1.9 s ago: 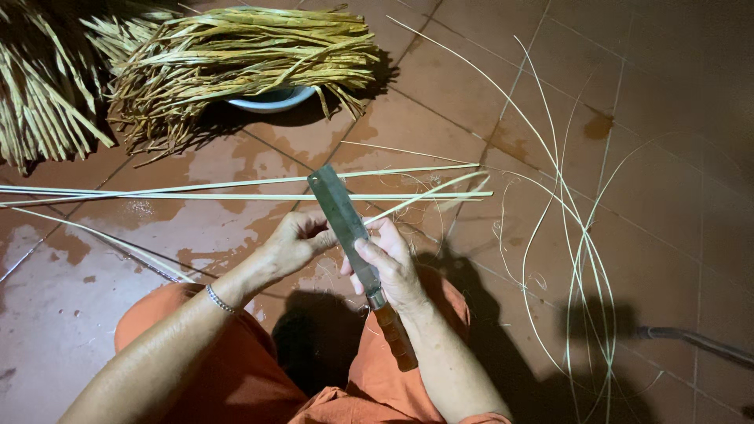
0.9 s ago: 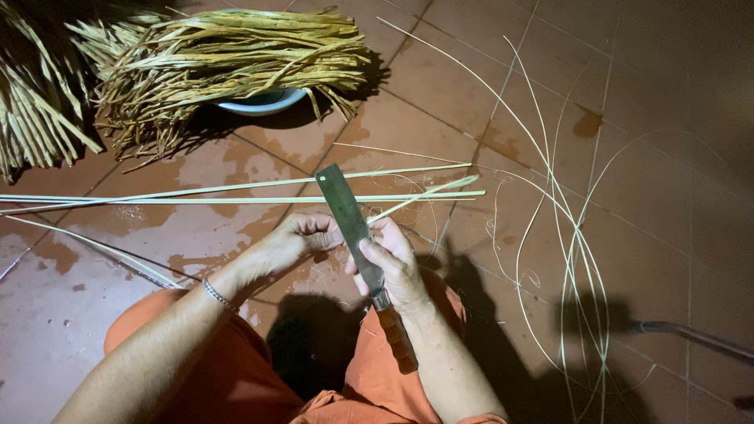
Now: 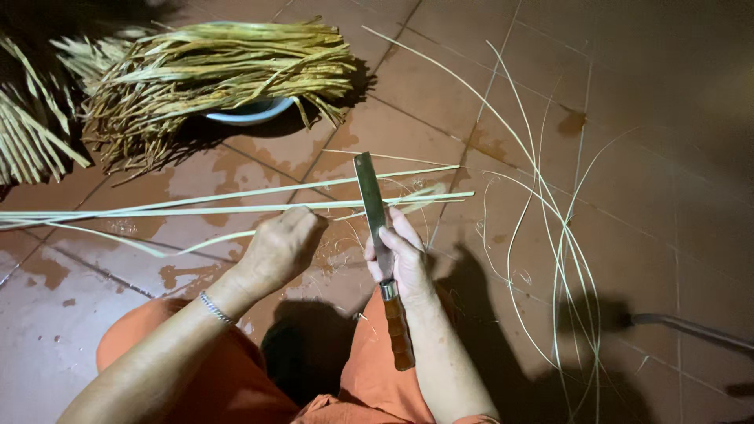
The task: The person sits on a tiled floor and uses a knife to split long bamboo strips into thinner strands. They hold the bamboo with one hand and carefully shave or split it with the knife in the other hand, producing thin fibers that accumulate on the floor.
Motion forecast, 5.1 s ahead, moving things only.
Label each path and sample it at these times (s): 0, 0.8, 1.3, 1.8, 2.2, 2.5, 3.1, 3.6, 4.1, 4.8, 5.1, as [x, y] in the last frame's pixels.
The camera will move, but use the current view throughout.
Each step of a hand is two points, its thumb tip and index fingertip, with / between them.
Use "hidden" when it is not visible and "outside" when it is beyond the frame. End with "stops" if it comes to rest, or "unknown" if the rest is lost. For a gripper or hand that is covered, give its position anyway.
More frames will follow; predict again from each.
wooden-handled knife: [383, 260] [426, 258] [406, 263] [369, 270] [362, 275] [359, 274] [384, 264] [380, 267] [372, 271] [374, 270] [377, 267]
long thin bamboo strip: [342, 219] [369, 218] [366, 222] [374, 213] [372, 222] [369, 223] [351, 231] [351, 232] [375, 220] [342, 239] [339, 242]
left hand: [319, 233]/[318, 227] [341, 229]/[339, 219] [347, 237]/[346, 238] [344, 232]/[346, 242] [333, 239]/[326, 250] [334, 239]/[328, 254] [331, 239]/[336, 245] [340, 237]/[339, 246] [338, 240]/[333, 254] [329, 243]/[332, 250] [321, 246]/[318, 260]
right hand: [386, 230]/[377, 207] [438, 225]/[423, 188] [406, 229]/[388, 202] [366, 243]/[363, 221] [357, 247]/[355, 233] [355, 248]/[353, 237] [381, 231]/[373, 210] [375, 232]/[372, 228] [365, 239]/[363, 234] [372, 237]/[368, 229] [374, 234]/[370, 239]

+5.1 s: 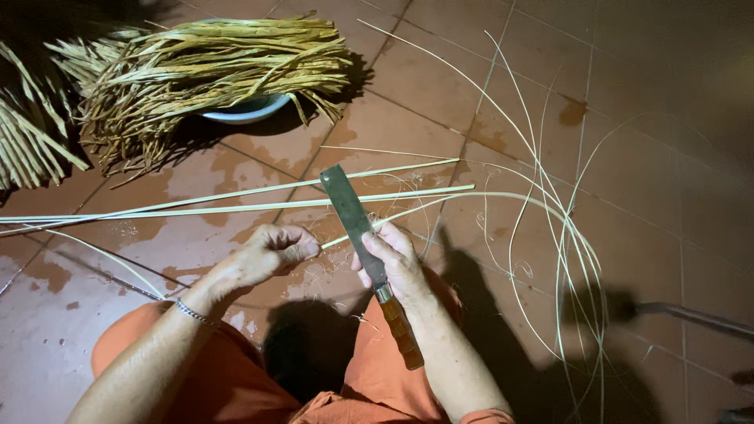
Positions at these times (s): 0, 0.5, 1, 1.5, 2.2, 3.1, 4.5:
wooden-handled knife: [372, 266] [388, 261] [395, 258] [373, 270] [399, 259] [381, 270] [397, 264]
left hand: [315, 247]/[313, 261] [287, 253]/[292, 258] [269, 253]/[275, 254] [344, 246]/[342, 247] [319, 258]/[323, 258] [327, 251]/[331, 246] [313, 257]/[313, 257]
right hand: [368, 234]/[365, 238] [388, 227]/[383, 234] [397, 222]/[391, 229] [368, 236]/[361, 231] [397, 222]/[390, 227] [376, 233]/[374, 237] [397, 230]/[385, 227]

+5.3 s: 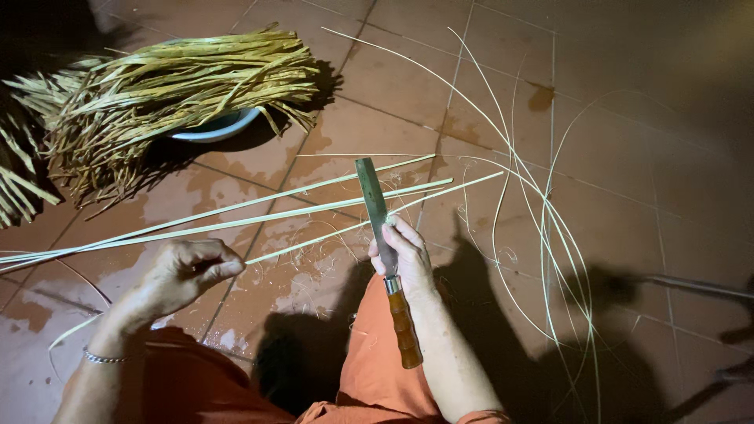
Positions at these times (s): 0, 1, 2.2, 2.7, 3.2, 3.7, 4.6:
wooden-handled knife: [388, 261] [397, 255] [363, 278] [374, 266] [362, 278] [368, 269] [366, 279]
long thin bamboo strip: [259, 259] [215, 259] [319, 249] [310, 251] [324, 251] [301, 248] [328, 248]
left hand: [238, 270]/[243, 268] [195, 269]/[200, 263] [309, 255]/[311, 258] [294, 258]/[298, 261] [314, 263]/[321, 262] [292, 262]/[303, 245] [316, 256]/[322, 252]
right hand: [386, 226]/[383, 230] [399, 219]/[394, 218] [358, 247]/[353, 238] [372, 235]/[368, 234] [358, 247]/[355, 242] [368, 240]/[362, 231] [362, 248]/[362, 230]

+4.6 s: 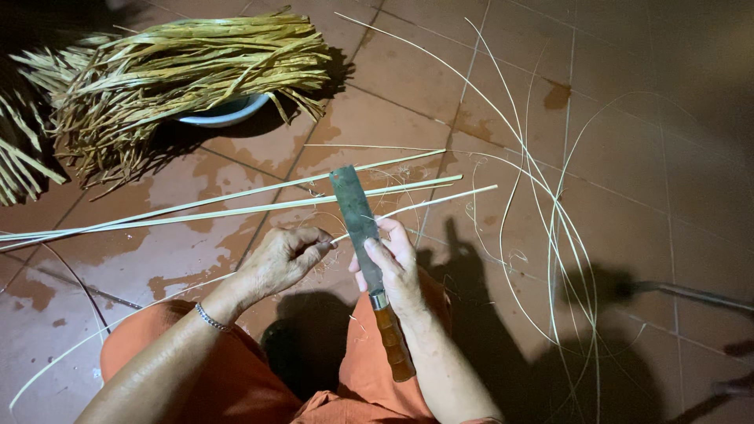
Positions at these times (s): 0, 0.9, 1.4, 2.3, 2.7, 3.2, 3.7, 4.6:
wooden-handled knife: [372, 273] [374, 270] [384, 268] [399, 261] [422, 259] [363, 273] [480, 273] [386, 257]
long thin bamboo strip: [336, 240] [339, 244] [320, 249] [268, 245] [213, 226] [326, 227] [244, 233] [347, 216]
left hand: [323, 248]/[329, 244] [326, 256]/[329, 248] [304, 258]/[311, 254] [250, 257]/[259, 252] [196, 233]/[203, 225] [314, 236]/[322, 225] [208, 244]/[211, 234] [335, 223]/[338, 211]
right hand: [370, 242]/[370, 224] [370, 240]/[370, 235] [382, 234]/[379, 230] [399, 227]/[393, 223] [431, 224]/[425, 204] [359, 244]/[354, 209] [500, 240]/[495, 221] [387, 232]/[371, 211]

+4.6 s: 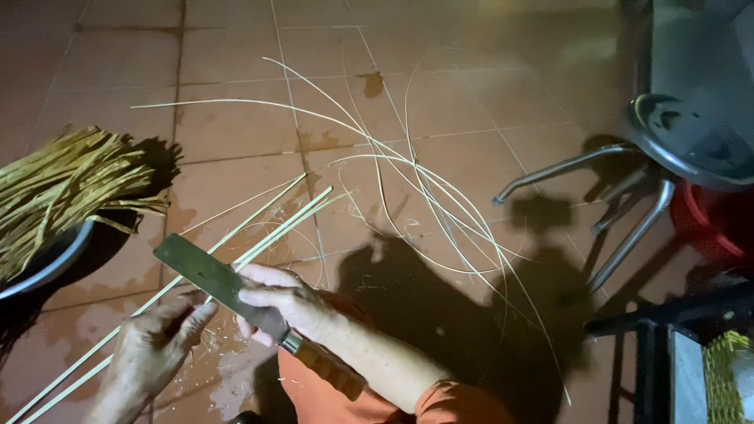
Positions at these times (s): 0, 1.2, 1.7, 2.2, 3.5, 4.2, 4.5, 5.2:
wooden-handled knife: [262, 316] [286, 303] [277, 316] [292, 298] [286, 297] [267, 321] stops
long thin bamboo strip: [210, 299] [229, 297] [230, 300] [202, 316] [202, 317] [218, 298] [222, 300] [224, 304]
left hand: [206, 311]/[208, 296] [218, 309]/[219, 327] [223, 313]/[230, 319] [185, 330]/[189, 346] [188, 333]/[197, 336] [217, 308]/[226, 301] [215, 313]/[222, 306] [217, 316]/[222, 319]
right hand: [247, 295]/[225, 283] [268, 275]/[254, 263] [258, 285]/[259, 290] [275, 264]/[269, 265] [268, 269]/[255, 263] [243, 291]/[239, 283] [249, 288]/[246, 285] [247, 289]/[248, 292]

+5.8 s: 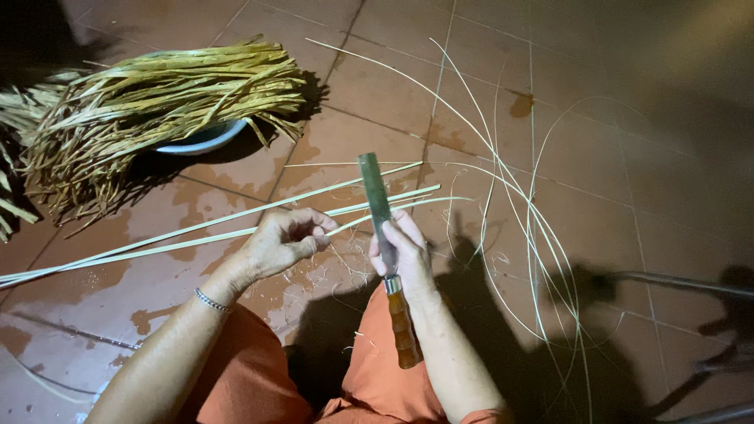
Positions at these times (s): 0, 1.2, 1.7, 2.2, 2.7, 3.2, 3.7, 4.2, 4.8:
wooden-handled knife: [389, 260] [365, 278] [387, 268] [359, 275] [366, 272] [376, 262] [363, 259] [424, 217] [285, 279]
long thin bamboo strip: [336, 231] [329, 228] [322, 227] [358, 218] [333, 239] [320, 231] [315, 231] [244, 234] [253, 218]
left hand: [325, 236]/[331, 229] [320, 230]/[324, 233] [308, 236]/[313, 231] [331, 233]/[331, 239] [327, 246]/[326, 253] [311, 245]/[315, 248] [304, 245]/[308, 247] [239, 252]/[237, 257] [228, 249]/[233, 256]
right hand: [389, 223]/[381, 219] [362, 246]/[362, 209] [380, 232]/[375, 202] [349, 240]/[342, 230] [360, 237]/[351, 234] [372, 225]/[365, 221] [351, 227]/[347, 224] [429, 177]/[424, 175] [266, 254]/[248, 234]

